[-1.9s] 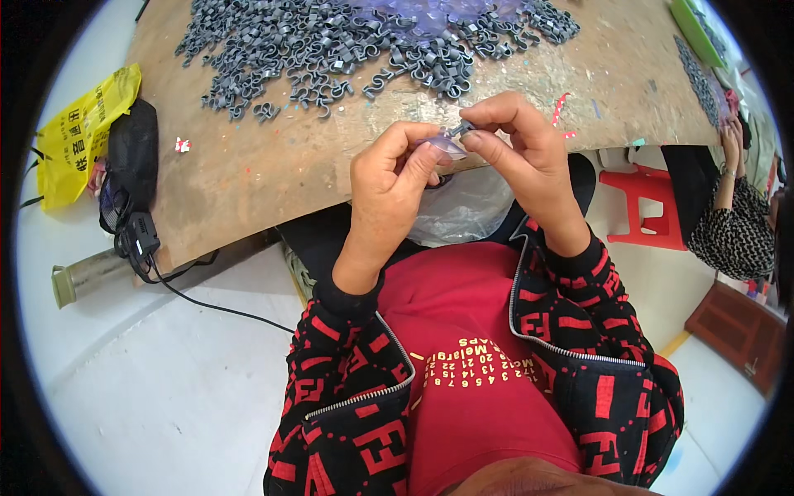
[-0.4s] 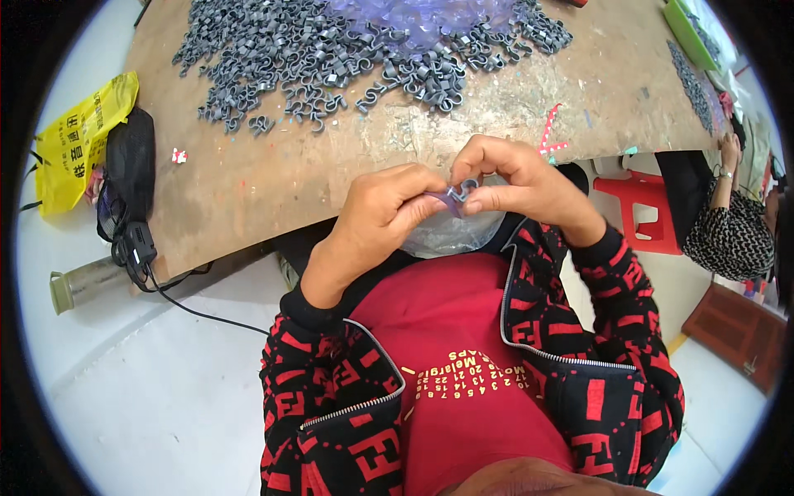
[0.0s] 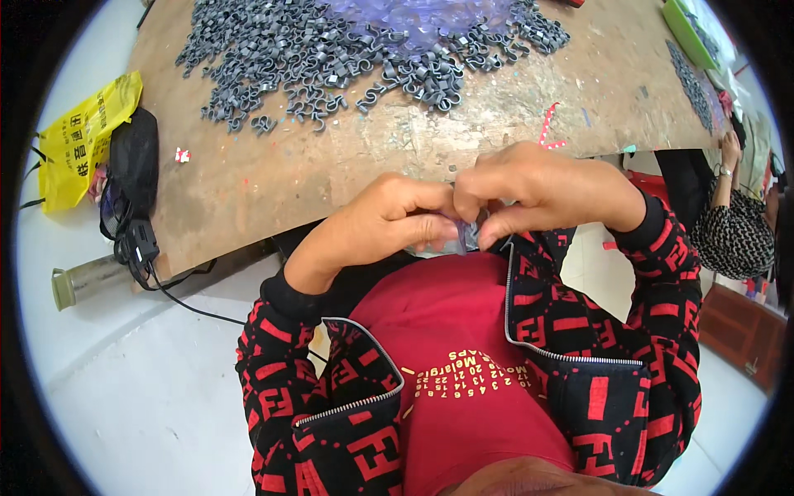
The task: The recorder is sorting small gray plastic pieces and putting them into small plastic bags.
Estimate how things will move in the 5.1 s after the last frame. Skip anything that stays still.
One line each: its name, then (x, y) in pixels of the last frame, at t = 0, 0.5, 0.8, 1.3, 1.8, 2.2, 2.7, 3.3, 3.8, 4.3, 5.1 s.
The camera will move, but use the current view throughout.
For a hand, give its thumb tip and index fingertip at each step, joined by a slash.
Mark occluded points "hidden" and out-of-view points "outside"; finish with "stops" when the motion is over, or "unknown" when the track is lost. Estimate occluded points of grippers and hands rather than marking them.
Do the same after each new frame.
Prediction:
translucent purple suction cup: (459, 234) (457, 209) (456, 211) (441, 128) (436, 140) (431, 140) (435, 145) (453, 203) hidden hidden hidden
gray plastic hook clip: (471, 233) (472, 202) (471, 205) (459, 126) (447, 139) (443, 142) hidden hidden hidden hidden hidden
translucent purple suction cup: hidden hidden hidden hidden hidden hidden hidden hidden hidden (438, 59) (433, 144)
left hand: (449, 233)/(455, 229) (445, 213)/(451, 195) (452, 215)/(451, 209) (453, 149)/(446, 125) (427, 160)/(428, 128) (427, 150)/(429, 130) (428, 150)/(432, 137) (408, 176)/(408, 141) (427, 184)/(430, 158) (406, 172)/(405, 140) (419, 165)/(419, 140)
right hand: (487, 253)/(481, 221) (480, 224)/(485, 188) (480, 230)/(479, 192) (463, 149)/(469, 136) (451, 145)/(448, 127) (447, 151)/(447, 134) (451, 149)/(449, 137) (470, 212)/(467, 197) (458, 78)/(454, 61) (456, 54)/(450, 40) (464, 140)/(456, 127)

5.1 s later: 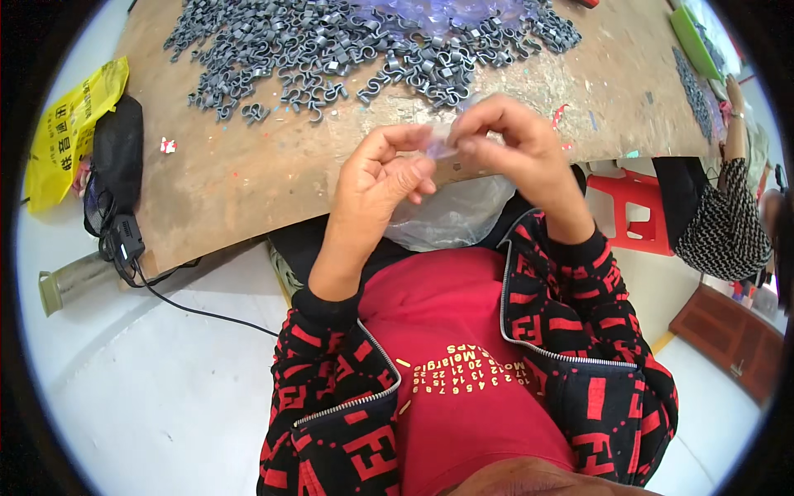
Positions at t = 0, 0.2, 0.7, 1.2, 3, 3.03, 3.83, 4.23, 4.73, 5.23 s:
translucent purple suction cup: (439, 141) (426, 166) (390, 141) (394, 145) (430, 148) (431, 148) (435, 149) (420, 150) (429, 156) (429, 159)
gray plastic hook clip: hidden hidden hidden (446, 106) (450, 138) (451, 138) (455, 137) (435, 149) (452, 144) (447, 153)
translucent purple suction cup: (469, 102) (469, 102) (487, 70) hidden (497, 87) stops
left hand: (423, 163)/(424, 135) (432, 173)/(414, 170) (382, 151)/(383, 150) (386, 153)/(389, 152) (427, 166)/(423, 155) (427, 165)/(423, 155) (425, 163)/(424, 149) (422, 154)/(431, 139) (427, 158)/(435, 145) (429, 161)/(435, 154)
right hand: (473, 139)/(465, 125) (468, 151)/(460, 133) (497, 73)/(497, 58) (451, 94)/(442, 84) (459, 150)/(453, 121) (457, 151)/(452, 122) (458, 150)/(456, 128) (449, 163)/(444, 140) (461, 158)/(456, 131) (458, 160)/(455, 141)

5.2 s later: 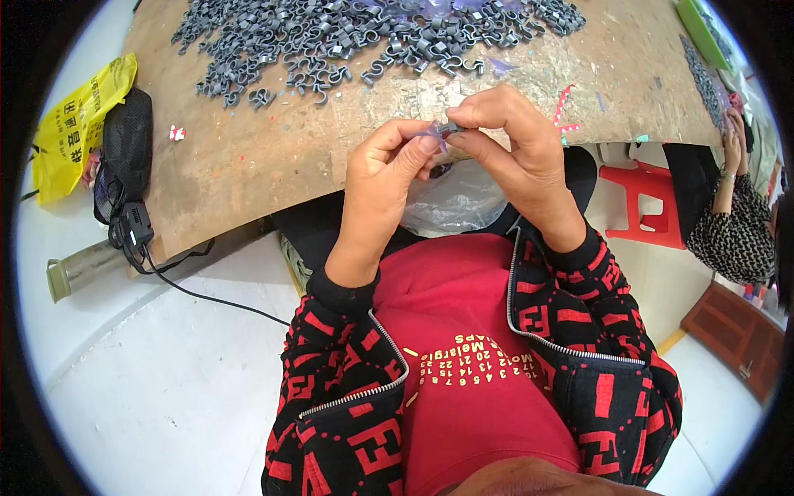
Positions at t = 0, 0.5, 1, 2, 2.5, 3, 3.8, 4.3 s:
translucent purple suction cup: (432, 136) (433, 141) (438, 154) (438, 128) (438, 134) (441, 133) (436, 135) (432, 126)
left hand: (432, 138)/(438, 132) (432, 147)/(432, 141) (431, 152)/(429, 150) (422, 136)/(434, 116) (436, 143)/(434, 124) (437, 141)/(438, 128) (436, 137)/(434, 130) (433, 137)/(437, 112)
right hand: (461, 137)/(456, 116) (461, 139)/(454, 116) (463, 148)/(456, 140) (452, 130)/(449, 111) (455, 139)/(450, 122) (460, 134)/(458, 120) stops

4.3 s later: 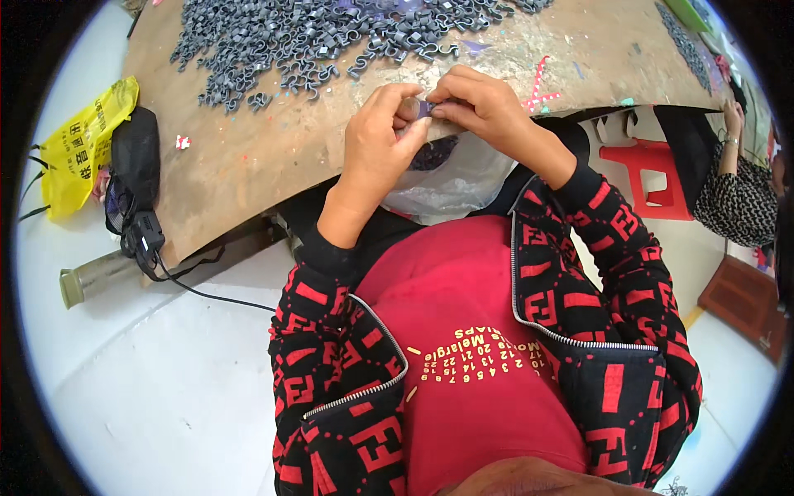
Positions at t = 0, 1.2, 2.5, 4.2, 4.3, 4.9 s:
translucent purple suction cup: (418, 109) hidden (455, 104) (433, 93) (433, 92) (446, 128)
gray plastic hook clip: (429, 108) hidden (475, 106) hidden hidden hidden
left hand: (420, 120)/(420, 95) (430, 122)/(432, 110) (454, 115)/(455, 105) (414, 103)/(418, 97) (413, 103)/(418, 97) (423, 118)/(430, 107)
right hand: (441, 111)/(439, 99) (448, 114)/(446, 102) (489, 93)/(476, 93) (440, 96)/(438, 83) (439, 96)/(438, 83) (446, 101)/(442, 88)

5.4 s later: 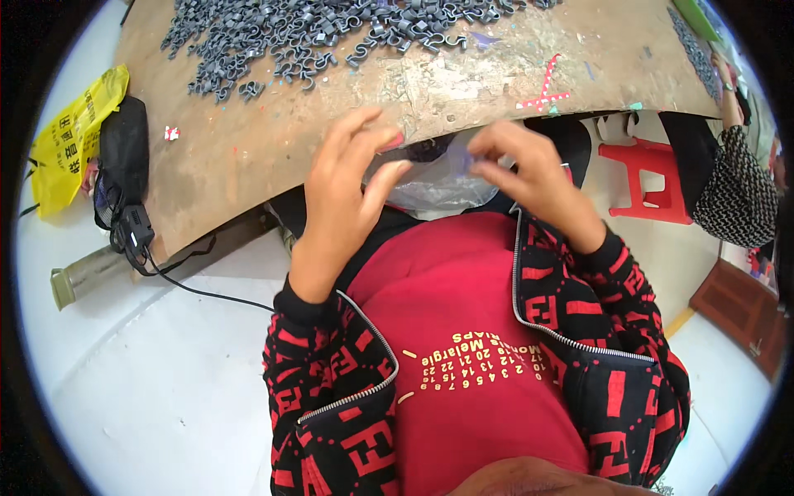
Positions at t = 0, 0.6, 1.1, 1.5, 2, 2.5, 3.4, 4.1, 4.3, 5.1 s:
translucent purple suction cup: (484, 40) (489, 38) (447, 145) (416, 123) (408, 99) (422, 98) (434, 101) (430, 104) (431, 106) (438, 104)
gray plastic hook clip: (454, 42) (454, 42) (454, 42) (452, 42) (467, 42) (454, 83) (450, 87) (462, 92) (464, 86) (456, 102)
left hand: (399, 164)/(396, 134) (436, 165)/(438, 142) (453, 154)/(444, 134) (403, 117)/(406, 117) (386, 100)/(399, 94) (423, 103)/(423, 102) (407, 101)/(425, 103) (417, 105)/(426, 103) (416, 105)/(428, 110) (441, 117)/(434, 114)
right hand: (478, 167)/(477, 152) (501, 42)/(497, 32) (468, 150)/(468, 137) (456, 45)/(462, 33) (476, 49)/(465, 35) (459, 90)/(449, 68) (462, 95)/(452, 79) (471, 101)/(458, 79) (476, 95)/(463, 72) (468, 108)/(456, 89)

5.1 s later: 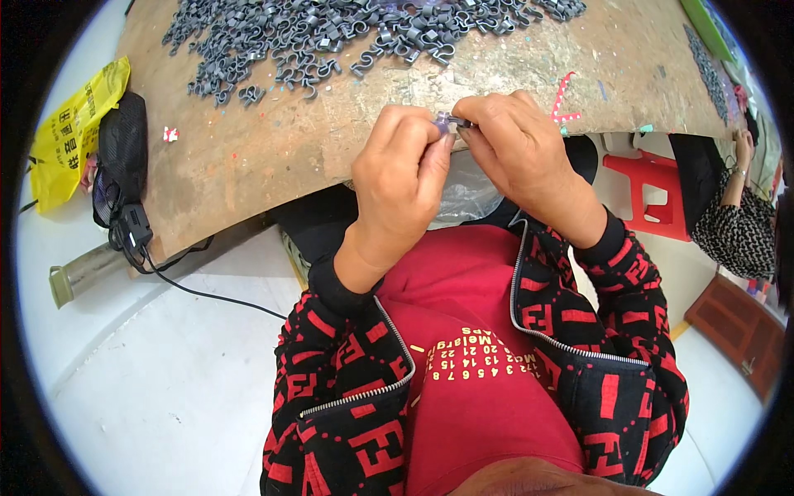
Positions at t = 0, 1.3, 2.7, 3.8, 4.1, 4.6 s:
translucent purple suction cup: (442, 124) (445, 133) (438, 116) (445, 119) (460, 144) (478, 177)
gray plastic hook clip: (460, 122) (465, 126) (447, 113) hidden hidden (489, 177)
left hand: (444, 136)/(437, 133) (443, 148)/(431, 142) (432, 129)/(430, 122) (438, 144)/(440, 137) (443, 140)/(445, 134) (440, 197)/(446, 177)
right hand: (473, 128)/(461, 109) (477, 128)/(469, 117) (453, 122)/(455, 108) (457, 124)/(453, 110) (459, 121)/(454, 108) (491, 184)/(486, 166)

